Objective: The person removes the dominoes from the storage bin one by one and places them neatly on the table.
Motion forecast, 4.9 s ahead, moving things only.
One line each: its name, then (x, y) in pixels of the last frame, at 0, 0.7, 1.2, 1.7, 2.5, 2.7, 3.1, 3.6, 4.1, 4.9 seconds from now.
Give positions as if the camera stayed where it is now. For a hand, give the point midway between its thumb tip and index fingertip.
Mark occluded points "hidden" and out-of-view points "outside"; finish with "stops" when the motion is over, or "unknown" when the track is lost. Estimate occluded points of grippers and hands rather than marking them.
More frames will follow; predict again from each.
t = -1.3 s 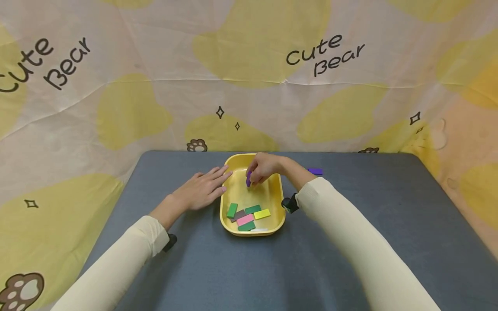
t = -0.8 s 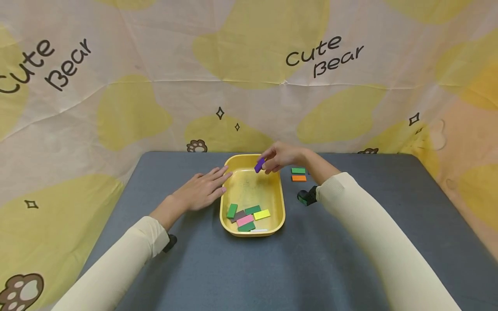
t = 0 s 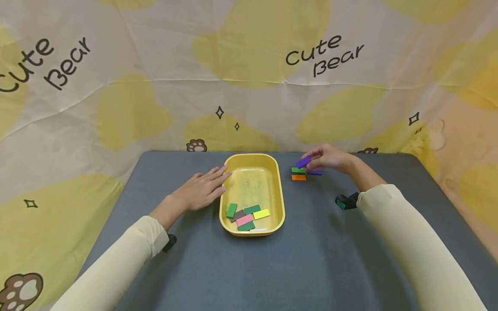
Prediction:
purple domino: (303, 162) (315, 175) stops
right hand: (301, 165) (314, 177) (316, 179) (318, 179) (319, 178) (320, 177) (309, 166) (273, 164) (249, 180) (229, 202)

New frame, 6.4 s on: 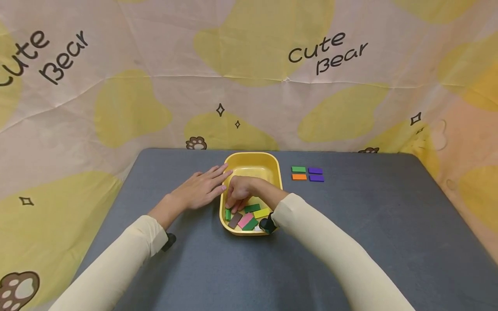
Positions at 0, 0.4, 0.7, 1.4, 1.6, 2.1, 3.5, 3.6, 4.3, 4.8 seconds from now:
light green domino: (228, 213) (227, 214) (227, 215) (235, 204) (241, 196) (267, 173) (298, 184) stops
right hand: (224, 210) (223, 209) (224, 208) (231, 197) (240, 191) (269, 171) (302, 184) stops

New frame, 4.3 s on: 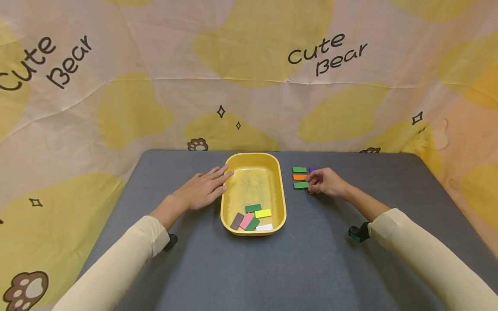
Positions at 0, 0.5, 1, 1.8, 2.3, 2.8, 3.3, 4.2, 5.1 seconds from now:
dark green domino: (253, 208) (253, 208) (253, 208) (253, 208) (251, 208) (246, 208) (237, 206) (234, 203) (232, 214)
right hand: (305, 187) (305, 186) (291, 164) (253, 192) (246, 200) (245, 202) (240, 202) (236, 204) (231, 209)

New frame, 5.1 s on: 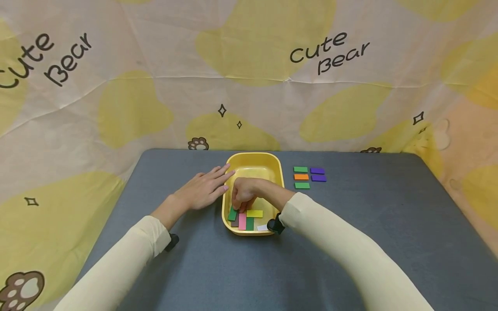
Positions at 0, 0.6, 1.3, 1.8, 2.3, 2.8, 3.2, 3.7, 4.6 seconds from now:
dark green domino: (233, 214) (232, 215) (248, 194) (279, 172) (308, 175) (317, 182) (320, 184) stops
right hand: (232, 209) (230, 210) (245, 188) (282, 170) (310, 173) (319, 179) (322, 182) (323, 183) (300, 166)

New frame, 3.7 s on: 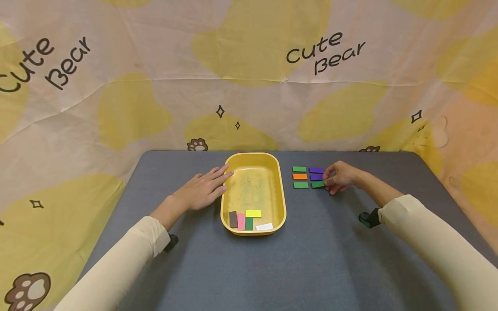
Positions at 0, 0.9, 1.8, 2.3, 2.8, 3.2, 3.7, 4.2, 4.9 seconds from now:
yellow domino: (254, 213) (254, 213) (254, 213) (254, 213) (249, 213) (249, 213) (244, 213) (243, 212) (243, 207)
right hand: (321, 183) (298, 165) (256, 192) (250, 205) (245, 205) (244, 203) (240, 205) (241, 208) (245, 204)

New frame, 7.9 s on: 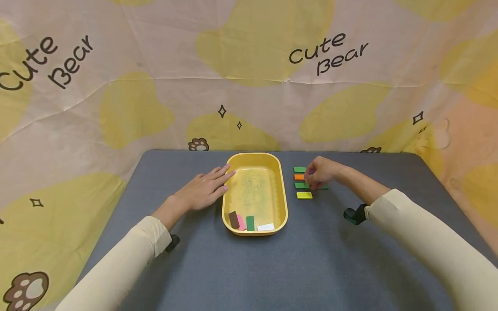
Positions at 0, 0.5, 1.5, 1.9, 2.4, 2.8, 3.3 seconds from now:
brown domino: (233, 219) (233, 219) (233, 219) (233, 220) (234, 220) (234, 220) (243, 209)
right hand: (303, 181) (273, 172) (231, 207) (228, 213) (228, 212) (229, 212) (237, 202)

